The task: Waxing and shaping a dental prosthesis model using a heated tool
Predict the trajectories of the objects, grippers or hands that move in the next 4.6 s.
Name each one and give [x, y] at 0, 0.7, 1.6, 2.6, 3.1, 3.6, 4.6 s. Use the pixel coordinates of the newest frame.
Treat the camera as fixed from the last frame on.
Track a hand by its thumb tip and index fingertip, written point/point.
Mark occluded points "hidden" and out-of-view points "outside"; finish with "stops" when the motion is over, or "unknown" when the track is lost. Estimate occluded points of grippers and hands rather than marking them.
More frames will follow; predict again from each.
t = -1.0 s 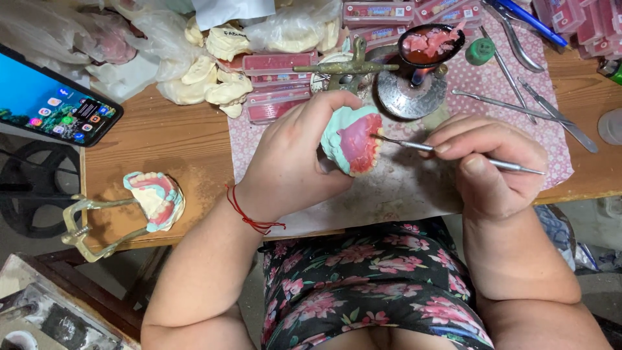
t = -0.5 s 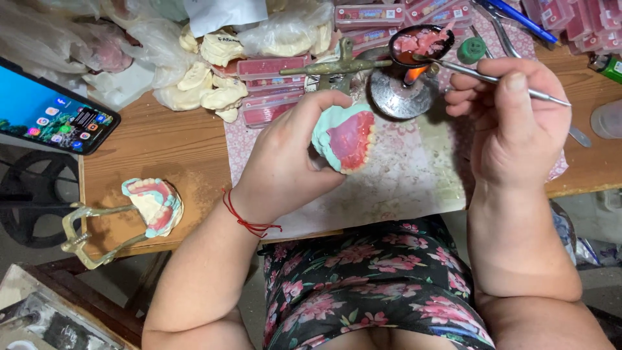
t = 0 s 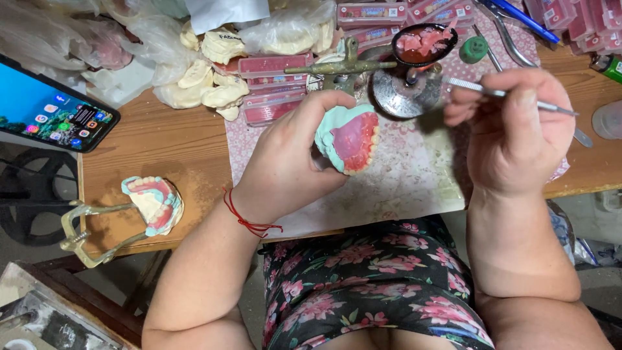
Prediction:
metal wax spatula: [496, 93] [454, 153] [497, 82] [449, 158] [499, 89] [498, 85] [446, 150]
right hand: [515, 87]/[487, 85] [464, 156]/[445, 147] [521, 71]/[489, 70] [464, 160]/[438, 155] [518, 88]/[485, 77] [516, 81]/[485, 73] [464, 160]/[435, 147]

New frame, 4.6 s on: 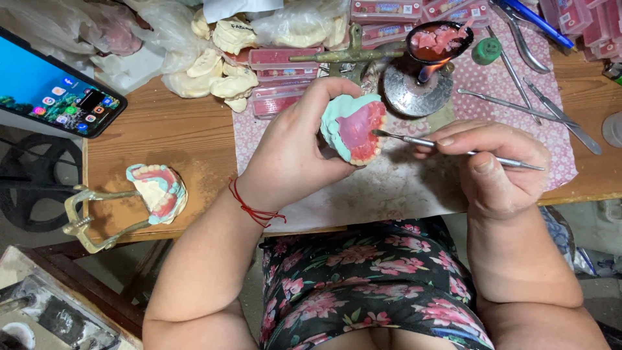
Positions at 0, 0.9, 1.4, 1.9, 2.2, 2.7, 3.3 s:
metal wax spatula: [459, 150] [415, 150] [480, 116] [501, 97] [501, 99] [511, 82] [471, 143]
right hand: [478, 160]/[448, 146] [426, 185]/[413, 168] [495, 111]/[471, 100] [509, 88]/[484, 86] [505, 92]/[486, 88] [524, 82]/[506, 74] [494, 148]/[473, 136]

